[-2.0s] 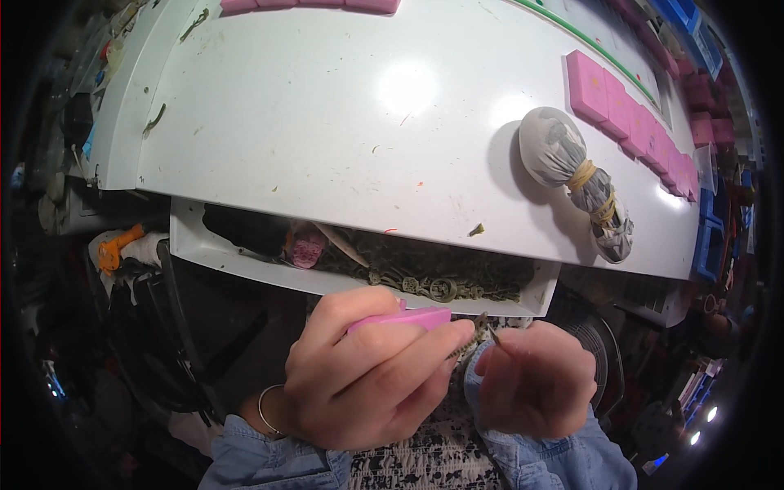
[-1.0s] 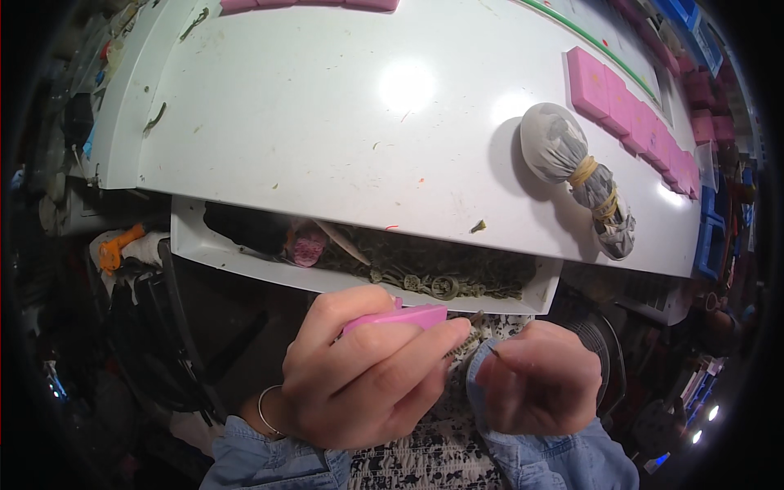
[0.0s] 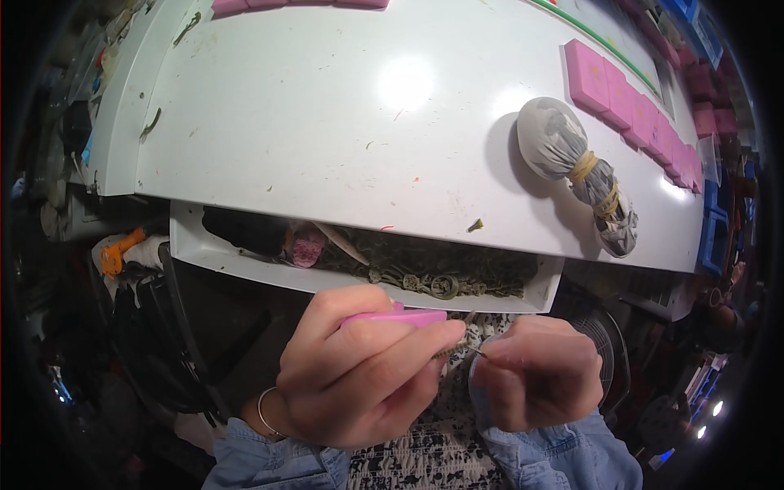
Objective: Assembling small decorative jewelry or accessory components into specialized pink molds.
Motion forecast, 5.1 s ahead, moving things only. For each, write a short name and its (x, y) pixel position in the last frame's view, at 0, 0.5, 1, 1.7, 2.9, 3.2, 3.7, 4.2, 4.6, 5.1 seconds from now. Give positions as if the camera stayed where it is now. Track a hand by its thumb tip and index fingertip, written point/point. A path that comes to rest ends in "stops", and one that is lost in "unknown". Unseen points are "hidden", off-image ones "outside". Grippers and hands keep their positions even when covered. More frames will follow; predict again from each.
pink rubber mold: (394, 326) (398, 345) (382, 390) (383, 392) (379, 393) (387, 391) (400, 393) (399, 406) (395, 440) (355, 440)
dark green wax ring: (456, 345) (448, 350) (443, 354) (440, 354) (440, 350) (440, 353) (438, 350) (444, 353) (447, 374) (433, 378)
small thin metal blade: (478, 352) (480, 345) (478, 343) (476, 349) hidden hidden (457, 364) (485, 342) hidden hidden
left hand: (423, 350)/(443, 332) (432, 356)/(444, 336) (428, 360)/(446, 341) (421, 361)/(444, 341) (423, 359)/(442, 335) (429, 367)/(447, 343) (435, 369)/(444, 348) (433, 365)/(437, 302) (431, 378)/(458, 315) (400, 364)/(475, 292)
right hand: (456, 364)/(485, 338) (452, 367)/(483, 336) (454, 369)/(483, 334) (457, 379)/(465, 344) (447, 374)/(461, 341) (449, 382)/(457, 342) (446, 380)/(441, 330) (461, 357)/(475, 336) (447, 358)/(460, 337) (446, 361)/(462, 339)

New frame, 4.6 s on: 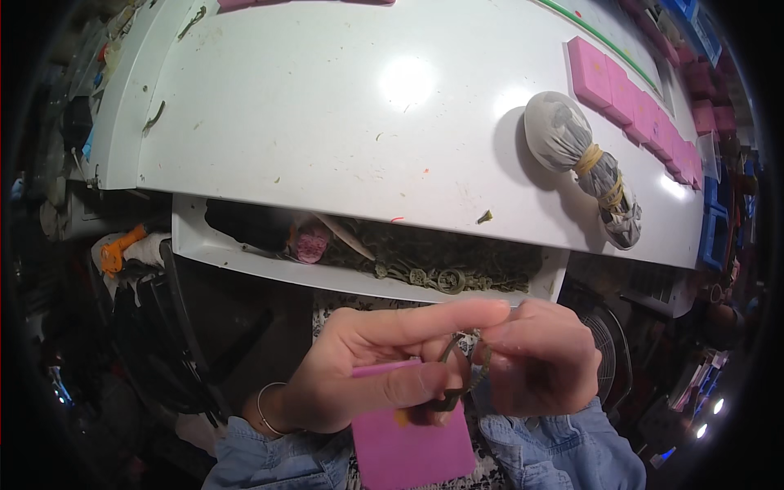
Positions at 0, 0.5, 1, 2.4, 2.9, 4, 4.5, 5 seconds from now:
pink rubber mold: (410, 435) (369, 436) (367, 431) (282, 315) (464, 292) (496, 202) (466, 220) (471, 206)
gray cloth powder pouch: (582, 159) (582, 159) (582, 159) (582, 159) (582, 159) (582, 159) (521, 166) (526, 154)
dark green wax ring: (463, 365) (449, 370) (443, 362) (377, 301) hidden hidden hidden hidden
left hand: (449, 368)/(471, 307) (417, 354)/(488, 283) (408, 345)/(492, 284) (338, 333)/(346, 327) (498, 281)/(497, 246) (460, 95)/(519, 153) (397, 96)/(486, 136) (409, 95)/(490, 123)
right hand: (461, 349)/(476, 326) (460, 353)/(479, 328) (465, 350)/(475, 332) (393, 287)/(362, 249) (536, 301)/(557, 263) (570, 182)/(576, 102) (539, 223)/(521, 164) (536, 212)/(517, 149)

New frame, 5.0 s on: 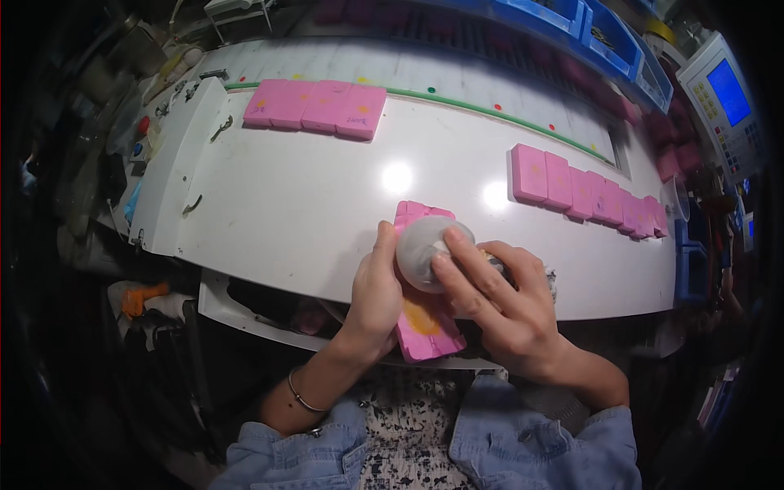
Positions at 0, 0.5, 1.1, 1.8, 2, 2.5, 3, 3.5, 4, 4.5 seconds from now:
pink rubber mold: (424, 294) (423, 272) (424, 264) (463, 259) (446, 246) (245, 47) (244, 33) hidden hidden hidden
pink rubber mold with blue writing: (361, 111) (361, 111) (361, 111) (361, 111) (361, 111) (361, 111) (361, 111) (407, 159) (449, 238) (403, 252)
gray cloth powder pouch: (456, 258) (480, 274) (459, 293) (523, 270) stops
green wax flower piece with stem: hidden hidden hidden hidden hidden hidden hidden hidden (448, 233) (422, 292)
left hand: (381, 219)/(439, 234) (376, 217)/(439, 230) (377, 223)/(422, 214) (455, 267)/(446, 226) (419, 222)/(438, 209) (259, 52)/(251, 60) (290, 51)/(268, 41) (413, 174)/(407, 138) (426, 227)/(459, 245) (339, 203)/(417, 206)
right hand: (465, 296)/(443, 258) (492, 312)/(477, 264) (495, 330)/(459, 276) (474, 274)/(481, 239) (461, 255)/(466, 222) (387, 257)/(379, 235) (375, 263)/(371, 247) (406, 235)/(437, 164) (422, 288)/(483, 216) (429, 361)/(428, 341)

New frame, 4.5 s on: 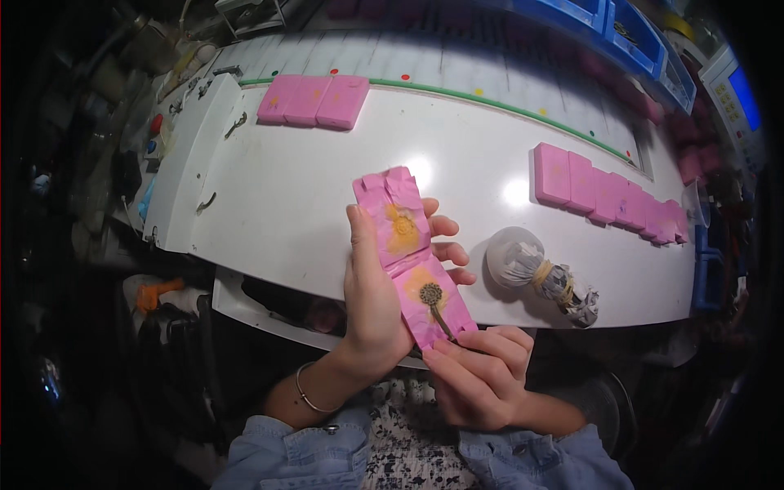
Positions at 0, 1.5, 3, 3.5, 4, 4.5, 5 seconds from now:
pink rubber mold with blue writing: (412, 260) (438, 352) (421, 346) (430, 295) (392, 260) (475, 283) (468, 302)
green wax flower piece with stem: (432, 300) (449, 322) (446, 331) (495, 162) hidden hidden hidden
left hand: (347, 207)/(430, 209) (462, 345)/(465, 312) (459, 343)/(460, 327) (449, 258)/(456, 249) (345, 190)/(413, 204) (445, 226)/(499, 264) (409, 261)/(472, 241)
right hand: (438, 369)/(436, 350) (467, 342)/(489, 319) (490, 347)/(485, 367) (532, 155)/(525, 149) (454, 147)/(436, 153) (510, 211)/(490, 229) (499, 228)/(469, 243)

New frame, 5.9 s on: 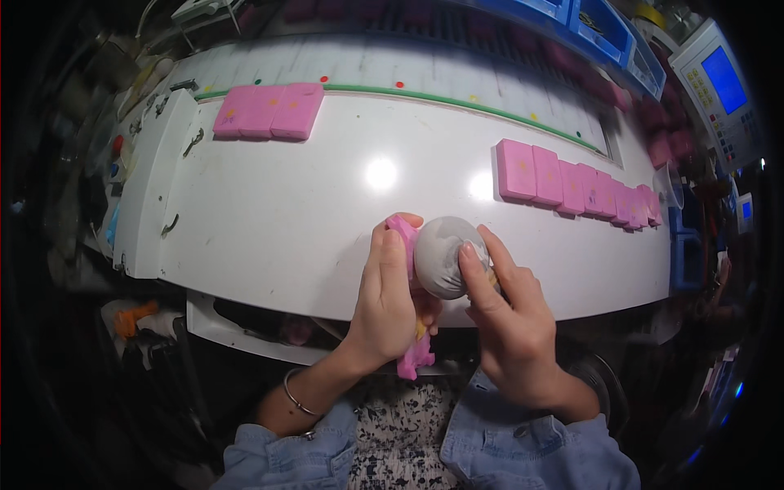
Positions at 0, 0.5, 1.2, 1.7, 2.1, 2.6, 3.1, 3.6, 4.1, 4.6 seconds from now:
pink rubber mold with blue writing: (409, 294) (409, 290) (414, 294) (419, 297) (426, 291) (421, 254) (462, 264) (413, 261) (378, 225) (381, 224)
gray cloth powder pouch: (463, 265) (485, 257) (488, 265) (467, 274) (468, 267) (449, 292) (471, 279) (491, 266) stops
left hand: (388, 227)/(424, 225) (377, 224)/(421, 223) (397, 227)/(438, 232) (406, 220)/(440, 227) (409, 219)/(435, 215) (395, 219)/(411, 193) (435, 243)/(460, 208) (406, 214)/(429, 209) (347, 193)/(396, 194) (351, 192)/(400, 194)
right hand: (487, 314)/(470, 252) (496, 307)/(491, 247) (497, 321)/(485, 266) (493, 320)/(474, 267) (491, 314)/(475, 261) (487, 338)/(452, 273) (476, 264)/(473, 227) (660, 147)/(667, 130) (719, 147)/(720, 138) (717, 143)/(721, 135)

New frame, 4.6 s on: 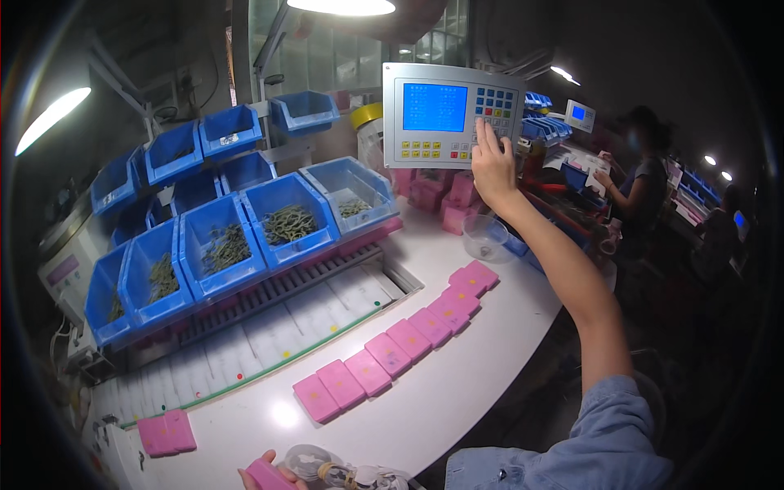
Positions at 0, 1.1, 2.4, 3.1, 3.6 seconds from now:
pink rubber mold with blue writing: (271, 477) (107, 380) hidden hidden hidden
pink rubber mold: (180, 430) (180, 430) outside outside outside
left hand: (238, 469)/(270, 453) (114, 389)/(104, 384) (236, 488)/(285, 478) (254, 487)/outside outside
right hand: (480, 158)/(477, 146) (218, 452)/(180, 408) outside outside outside

